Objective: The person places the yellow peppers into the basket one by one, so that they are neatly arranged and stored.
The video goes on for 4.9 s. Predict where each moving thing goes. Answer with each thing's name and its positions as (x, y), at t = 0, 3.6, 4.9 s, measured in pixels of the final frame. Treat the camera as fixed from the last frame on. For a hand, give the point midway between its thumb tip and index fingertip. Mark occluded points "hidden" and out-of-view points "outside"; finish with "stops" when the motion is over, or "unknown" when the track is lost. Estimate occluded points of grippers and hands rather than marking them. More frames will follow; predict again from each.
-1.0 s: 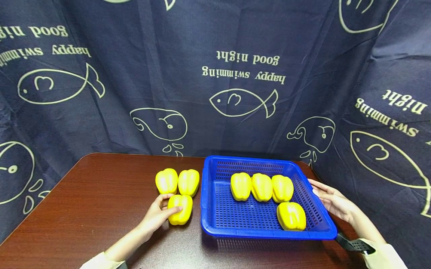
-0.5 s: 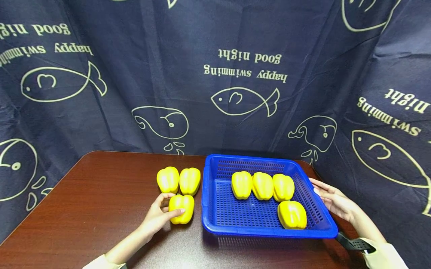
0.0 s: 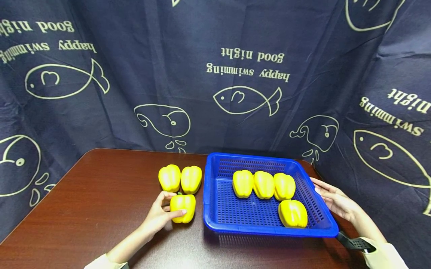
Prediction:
yellow bell pepper: (182, 208) (224, 187) (248, 185)
left hand: (180, 204) (221, 181) (248, 180)

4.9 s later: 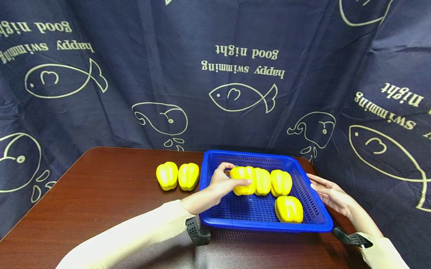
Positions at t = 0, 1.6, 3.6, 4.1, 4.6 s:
yellow bell pepper: (243, 181) (266, 198) (266, 204) stops
left hand: (243, 176) (266, 193) (264, 200) (263, 194) (251, 185)

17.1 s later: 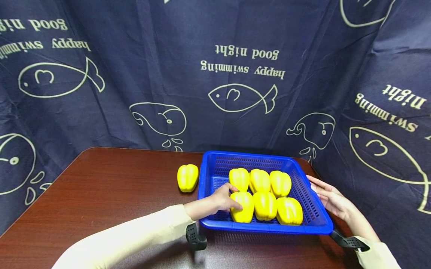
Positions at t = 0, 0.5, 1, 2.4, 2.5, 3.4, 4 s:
left hand: (240, 203) (240, 193) (232, 182) (193, 167) (191, 167) (181, 166) (182, 170)

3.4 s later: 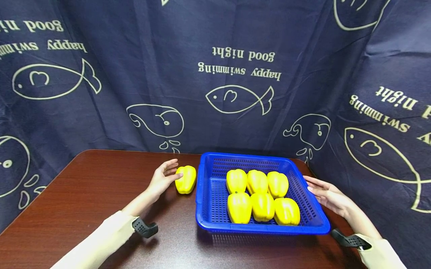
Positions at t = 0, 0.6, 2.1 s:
left hand: (179, 168) (180, 171) (180, 177)

